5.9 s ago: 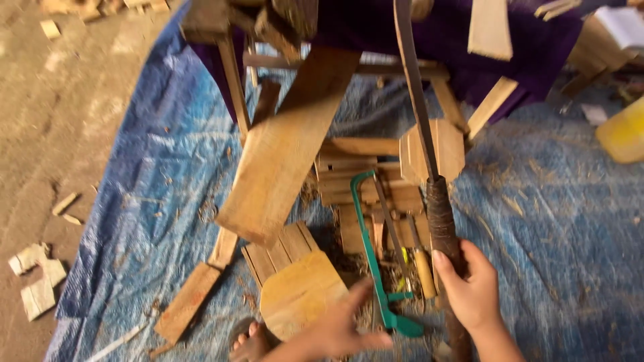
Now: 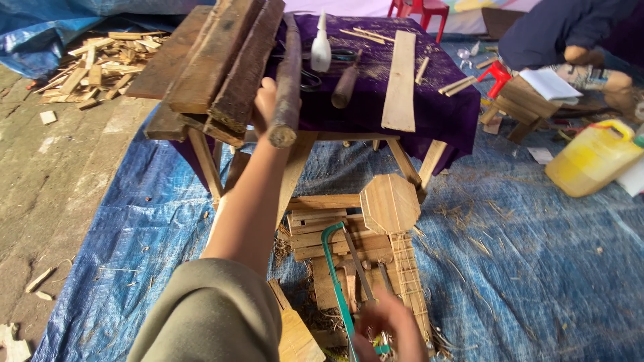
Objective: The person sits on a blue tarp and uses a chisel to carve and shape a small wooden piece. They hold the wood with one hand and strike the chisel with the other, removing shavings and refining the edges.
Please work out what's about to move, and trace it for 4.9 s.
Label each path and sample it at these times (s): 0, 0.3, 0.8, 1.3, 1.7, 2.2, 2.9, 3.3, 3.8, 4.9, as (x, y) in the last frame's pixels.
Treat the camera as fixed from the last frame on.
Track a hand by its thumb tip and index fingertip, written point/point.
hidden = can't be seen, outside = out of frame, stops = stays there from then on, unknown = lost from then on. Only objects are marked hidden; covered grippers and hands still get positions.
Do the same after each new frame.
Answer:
long machete with wooden handle: (290, 68) (293, 60) (302, 65) (302, 68) (304, 73) (304, 73) hidden hidden hidden hidden
carving chisel with dark wooden handle: hidden hidden (287, 86) (290, 109) (253, 215) outside outside outside outside outside
small rounded yellow wooden board: (297, 340) (297, 340) (297, 340) (297, 340) (297, 340) (297, 340) (297, 340) (297, 340) (297, 340) outside
left hand: (267, 83)/(289, 49) (294, 97)/(284, 101) (304, 108)/(285, 108) (300, 136)/(284, 138) (257, 255)/(239, 242) outside outside/(289, 325) (298, 350)/(300, 351) (295, 345)/(298, 350) outside/(266, 360)
right hand: (349, 342)/(376, 282) (273, 150)/(267, 98) (309, 141)/(319, 112) (315, 148)/(322, 119) (326, 162)/(339, 116) (314, 340)/(298, 332) outside outside outside outside

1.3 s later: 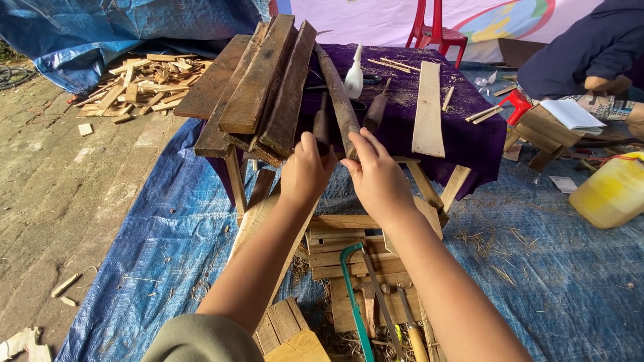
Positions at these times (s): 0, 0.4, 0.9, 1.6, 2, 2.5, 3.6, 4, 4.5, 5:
carving chisel with dark wooden handle: (321, 126) (286, 218) outside outside outside outside outside outside outside outside
small rounded yellow wooden board: (300, 349) (300, 349) (300, 349) (300, 349) (300, 349) (300, 349) outside outside outside outside
left hand: (329, 149)/(315, 150) (287, 255)/(272, 242) outside outside/(314, 322) (323, 345)/(324, 347) (319, 342)/(321, 347) outside stops
right hand: (345, 159)/(352, 134) (356, 171)/(369, 132) (338, 337)/(320, 331) outside outside outside outside outside outside outside

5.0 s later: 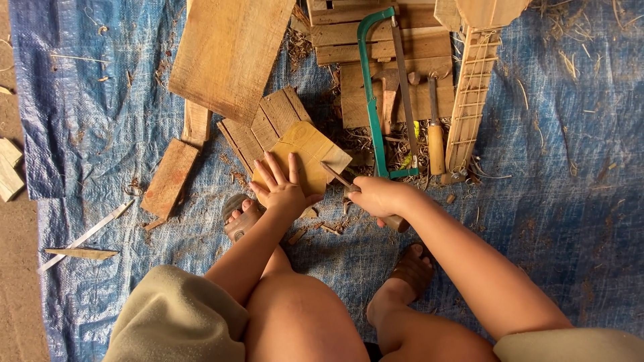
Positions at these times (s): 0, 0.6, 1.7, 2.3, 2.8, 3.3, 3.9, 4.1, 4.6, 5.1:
carving chisel with dark wooden handle: (360, 193) (372, 208) (363, 211) (354, 196) (372, 216) (371, 211) (352, 200) (355, 201) (351, 186) (351, 177)
small rounded yellow wooden board: (303, 164) (301, 164) (302, 161) (290, 164) (305, 168) (301, 193) stops
left hand: (322, 200)/(290, 155) (323, 196)/(287, 155) (325, 200)/(289, 155) (325, 191)/(287, 153) (324, 216)/(310, 163) (288, 182)/(255, 157) (327, 213)/(290, 169) stops
right hand: (354, 195)/(359, 191) (375, 222)/(374, 203) (363, 218)/(363, 208) (363, 208)/(355, 192) (377, 229)/(375, 211) (373, 225)/(368, 203) (353, 210)/(347, 191) (353, 209)/(350, 191) (345, 189)/(346, 181) (341, 180)/(328, 162)

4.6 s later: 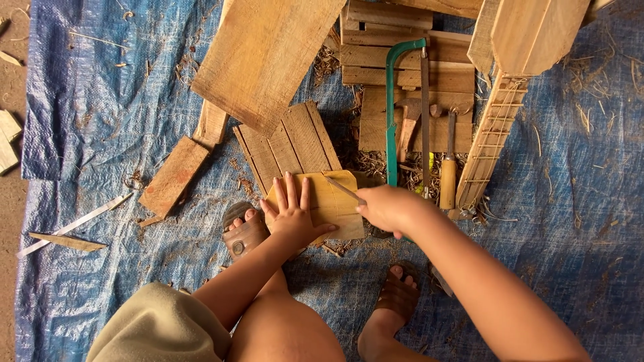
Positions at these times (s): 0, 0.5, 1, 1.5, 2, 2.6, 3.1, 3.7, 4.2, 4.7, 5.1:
carving chisel with dark wooden handle: (366, 204) (372, 197) (382, 193) (385, 184) (386, 155) (387, 163) (378, 161) (360, 143) (327, 157) (362, 167) (377, 176)
left hand: (338, 229)/(305, 178) (337, 229)/(306, 178) (337, 227)/(307, 177) (333, 214)/(308, 168) (349, 164)/(349, 158) (327, 210)/(308, 170) (333, 213)/(311, 172) (331, 213)/(310, 172) (331, 211)/(308, 173) (332, 210)/(313, 169) (289, 210)/(260, 197)
right hand: (362, 208)/(361, 198) (364, 200)/(348, 178) (392, 165)/(371, 183) (406, 155)/(373, 170) (471, 155)/(390, 141) (400, 143)/(410, 147) (379, 145)/(389, 150) (349, 126)/(355, 132) (305, 152)/(312, 156) (343, 152)/(349, 160) (371, 162)/(378, 170)

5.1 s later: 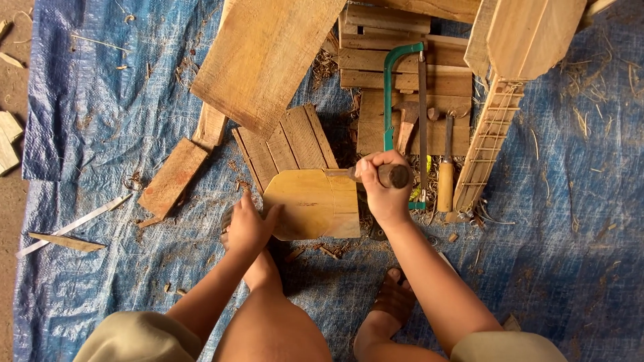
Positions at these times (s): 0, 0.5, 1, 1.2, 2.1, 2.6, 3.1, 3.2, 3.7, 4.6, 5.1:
carving chisel with dark wooden handle: (368, 175) (373, 171) (372, 186) (369, 183) (369, 186) (360, 187) (374, 198) (367, 192) (366, 194) (371, 194) (372, 209)
small rounded yellow wooden board: (313, 204) (314, 208) (317, 217) (318, 223) (318, 222) (314, 221) (319, 220) (315, 224) stops
left hand: (283, 209)/(255, 197) (283, 219)/(274, 222) (281, 238)/(285, 234) (281, 238)/(283, 234) (285, 241)/(288, 238) stops
right hand: (362, 161)/(369, 169) (367, 157)/(376, 162) (360, 180)/(371, 183) (356, 172)/(366, 178) (357, 180)/(366, 188) (345, 182)/(355, 190) (355, 195)/(366, 202) (358, 186)/(367, 194) (355, 186)/(366, 193) (361, 188)/(370, 196) (365, 203)/(373, 212)

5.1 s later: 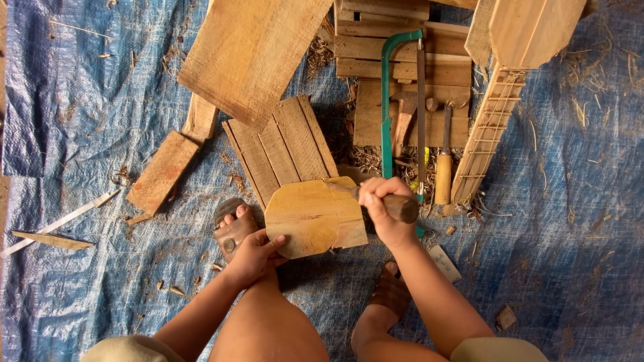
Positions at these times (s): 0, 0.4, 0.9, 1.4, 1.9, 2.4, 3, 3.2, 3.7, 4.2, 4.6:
carving chisel with dark wooden handle: (374, 199) (387, 185) (395, 177) (371, 168) (378, 197) (376, 195) (390, 193) (379, 191) (377, 188) (386, 180) (378, 183)
right hand: (368, 194)/(375, 203) (393, 174)/(403, 182) (410, 163)/(420, 167) (361, 154)/(365, 162) (370, 191)/(379, 199) (357, 188)/(368, 196) (388, 184)/(398, 192) (371, 183)/(380, 192) (370, 179)/(379, 188) (389, 167)/(398, 173) (369, 175)/(379, 182)

